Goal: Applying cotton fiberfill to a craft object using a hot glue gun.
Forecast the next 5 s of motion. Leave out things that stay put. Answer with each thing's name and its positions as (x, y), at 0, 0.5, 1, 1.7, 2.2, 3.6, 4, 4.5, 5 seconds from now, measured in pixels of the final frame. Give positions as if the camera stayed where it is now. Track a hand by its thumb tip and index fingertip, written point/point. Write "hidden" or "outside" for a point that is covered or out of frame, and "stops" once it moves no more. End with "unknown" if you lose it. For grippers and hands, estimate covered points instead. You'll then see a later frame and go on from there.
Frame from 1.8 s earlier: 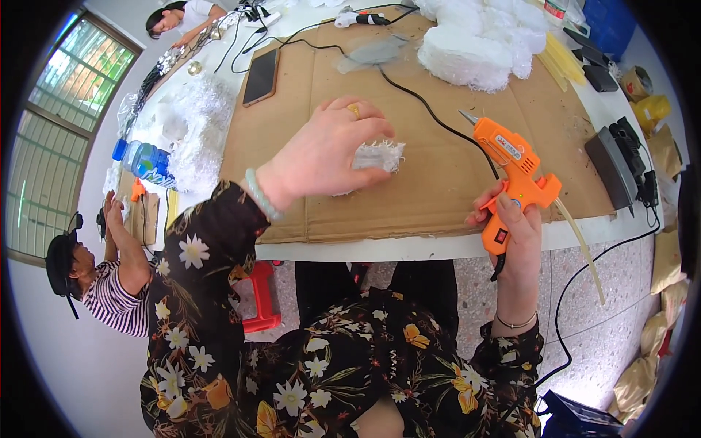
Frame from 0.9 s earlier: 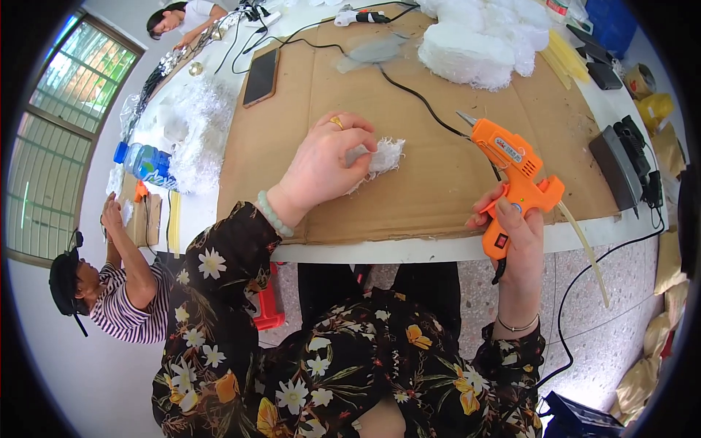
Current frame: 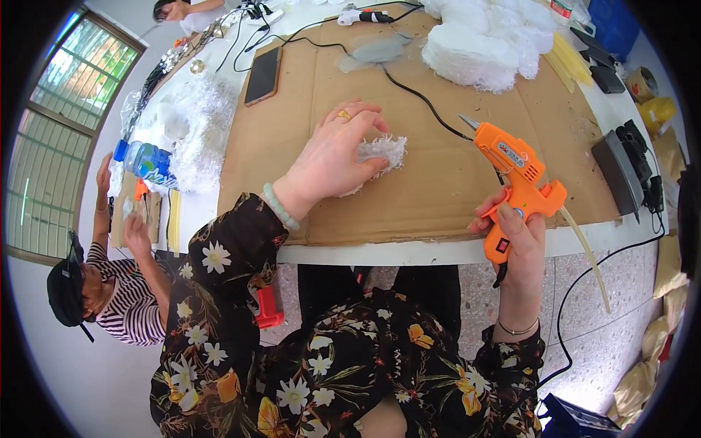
orange hot glue gun: (520, 176) (522, 174) (521, 174) (520, 175) (505, 176) (389, 153) (387, 151) (392, 159) (395, 166)
white frayed fabric piece: (378, 152) (371, 158) (382, 154) (358, 161) stops
left hand: (378, 156)/(378, 129) (363, 171)/(361, 148) (364, 166)/(365, 161) (352, 138)/(355, 125) (295, 161)/(309, 162) (324, 146)/(328, 128) (320, 145)/(326, 128) stops
right hand: (505, 205)/(498, 190) (505, 203)/(500, 189) (504, 203)/(498, 192) (503, 205)/(499, 190) (492, 210)/(489, 195) (383, 197)/(393, 180) (384, 194)/(390, 178) (391, 202)/(397, 187) (399, 210)/(401, 190)

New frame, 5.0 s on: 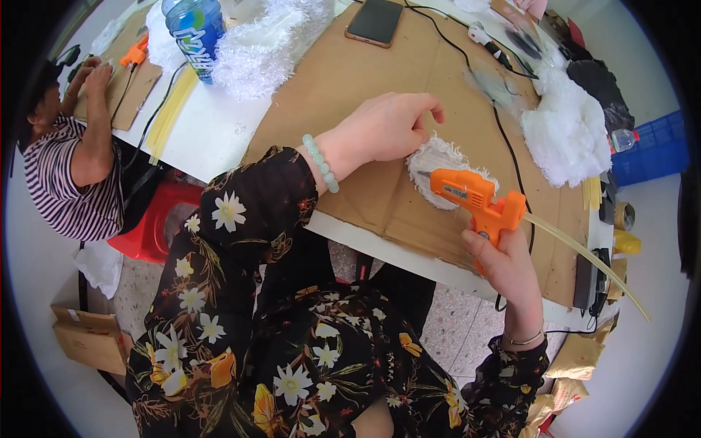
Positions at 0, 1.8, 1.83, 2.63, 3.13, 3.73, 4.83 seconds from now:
orange hot glue gun: (481, 200) (485, 206) (484, 204) (489, 217) (479, 206) (526, 216) (533, 231)
left hand: (417, 130)/(433, 121) (418, 131)/(432, 122) (417, 131)/(432, 121) (417, 111)/(425, 110) (404, 165)/(432, 136) (417, 170)/(460, 155) (406, 146)/(445, 122)
right hand: (467, 238)/(472, 220) (471, 243)/(478, 228) (470, 240)/(478, 226) (476, 253)/(484, 239) (469, 243)/(476, 228) (506, 248)/(505, 233) (519, 260)/(511, 245)

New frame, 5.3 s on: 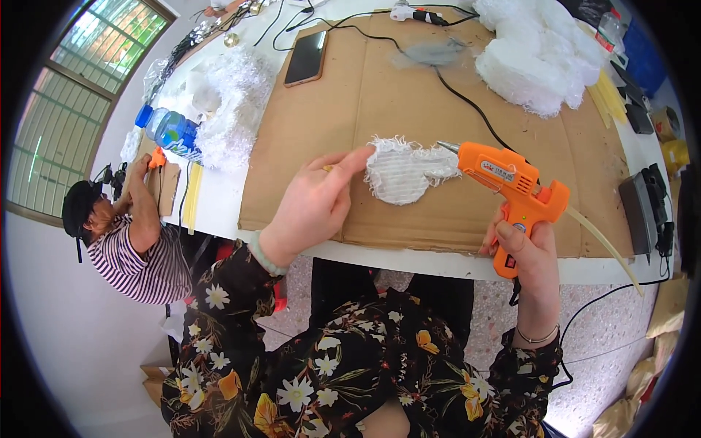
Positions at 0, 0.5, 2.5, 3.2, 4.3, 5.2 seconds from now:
orange hot glue gun: (515, 184) (512, 187) (452, 196) (459, 196) (463, 197) (465, 197)
white frayed fabric piece: (406, 171) (406, 171) (413, 165) (421, 164) (415, 165) (415, 166)
left hand: (340, 182)/(367, 145) (347, 173)/(377, 140) (374, 195)/(380, 182) (381, 182)/(383, 178) (384, 201)/(388, 176) (377, 200)/(385, 192)
right hand: (502, 224)/(499, 208) (498, 229)/(496, 211) (455, 238)/(463, 219) (464, 240)/(471, 218) (462, 231)/(472, 214) (472, 231)/(473, 202)

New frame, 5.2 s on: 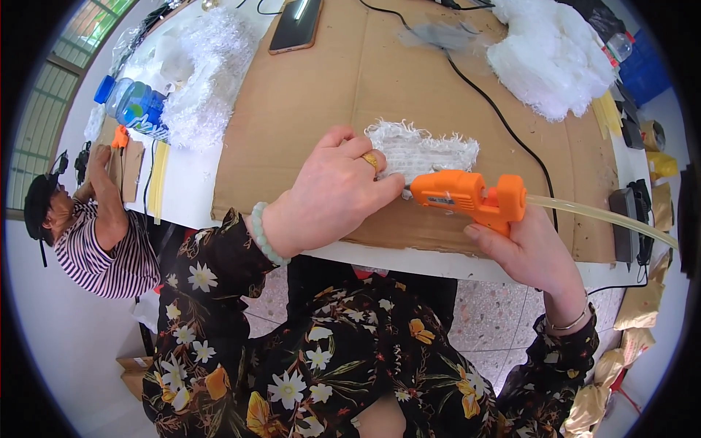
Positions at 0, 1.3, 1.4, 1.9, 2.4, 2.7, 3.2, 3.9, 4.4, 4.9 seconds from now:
orange hot glue gun: (472, 196) (488, 196) (487, 195) (492, 193) (496, 189) (502, 181) (505, 182) (502, 197) (512, 184) (504, 194)
white frayed fabric piece: (417, 154) (433, 154) (432, 153) (432, 152) (436, 150) (436, 148) (438, 148) (445, 154) stops
left hand: (376, 191)/(386, 183) (406, 197)/(407, 179) (407, 194)/(407, 180) (404, 180)/(405, 178) (400, 180)/(416, 167) (401, 179)/(416, 165) (405, 179)/(419, 164) (405, 172)/(421, 161) (404, 173)/(421, 162) (410, 181)/(414, 162)
right hand: (478, 232)/(479, 201) (491, 234)/(491, 207) (492, 233)/(494, 207) (498, 230)/(498, 203) (504, 227)/(507, 204) (504, 221)/(511, 205) (505, 223)/(515, 207) (502, 237)/(512, 222) (511, 225)/(521, 210) (503, 235)/(512, 217)

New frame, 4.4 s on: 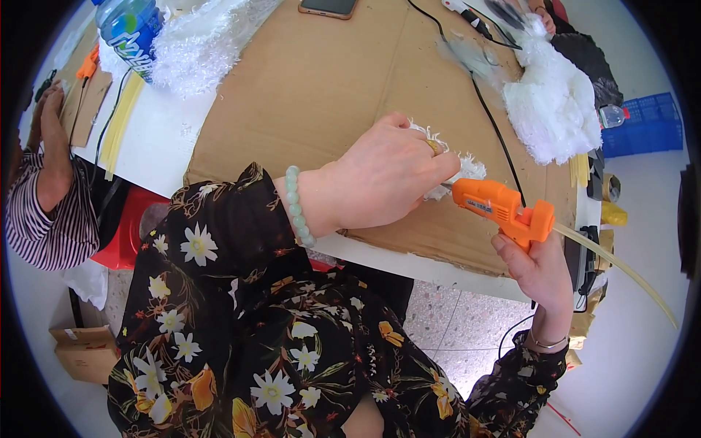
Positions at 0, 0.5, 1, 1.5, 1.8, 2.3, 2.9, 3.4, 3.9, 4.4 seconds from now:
orange hot glue gun: (507, 209) (499, 216) (498, 219) (511, 207) (537, 207) (518, 216) (513, 213) (511, 212) (514, 214) (515, 217)
white frayed fabric piece: (463, 169) (464, 170) (463, 171) (451, 176) (454, 176) (457, 172) (456, 174) (441, 162) (457, 176) (457, 176)
left hand: (414, 177)/(436, 171) (418, 185)/(431, 170) (421, 186)/(432, 171) (416, 174)/(434, 170) (429, 189)/(433, 171) (416, 175)/(420, 171) (420, 173)/(433, 149) (416, 148)/(424, 127) (398, 229)/(420, 209) (406, 210)/(427, 170)
right hand: (501, 243)/(508, 233) (493, 250)/(500, 237) (492, 251)/(500, 234) (500, 238)/(507, 222) (519, 228)/(516, 225) (503, 232)/(497, 227) stops

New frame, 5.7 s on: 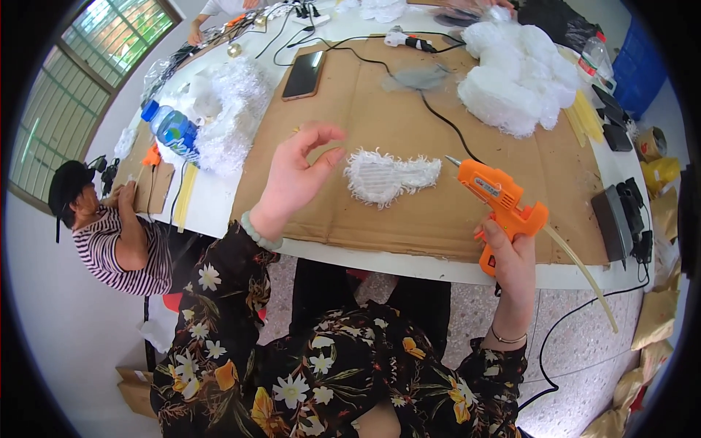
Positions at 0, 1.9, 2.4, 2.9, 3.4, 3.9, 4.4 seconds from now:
orange hot glue gun: (505, 200) (502, 199) (495, 196) (505, 208) (506, 205) (569, 203) (463, 191)
white frayed fabric piece: (387, 176) (394, 194) (348, 118) (216, 114) hidden hidden hidden
left hand: (341, 153)/(341, 131) (395, 208)/(415, 151) (337, 96)/(352, 56) (207, 104)/(205, 92) (237, 112)/(241, 98) (286, 197)/(300, 185) (242, 212)/(247, 193)
right hand: (489, 222)/(488, 215) (489, 223)/(493, 213) (487, 220)/(489, 212) (495, 226)/(496, 218) (495, 226)/(496, 218) (558, 217)/(552, 206) (476, 209)/(480, 183)

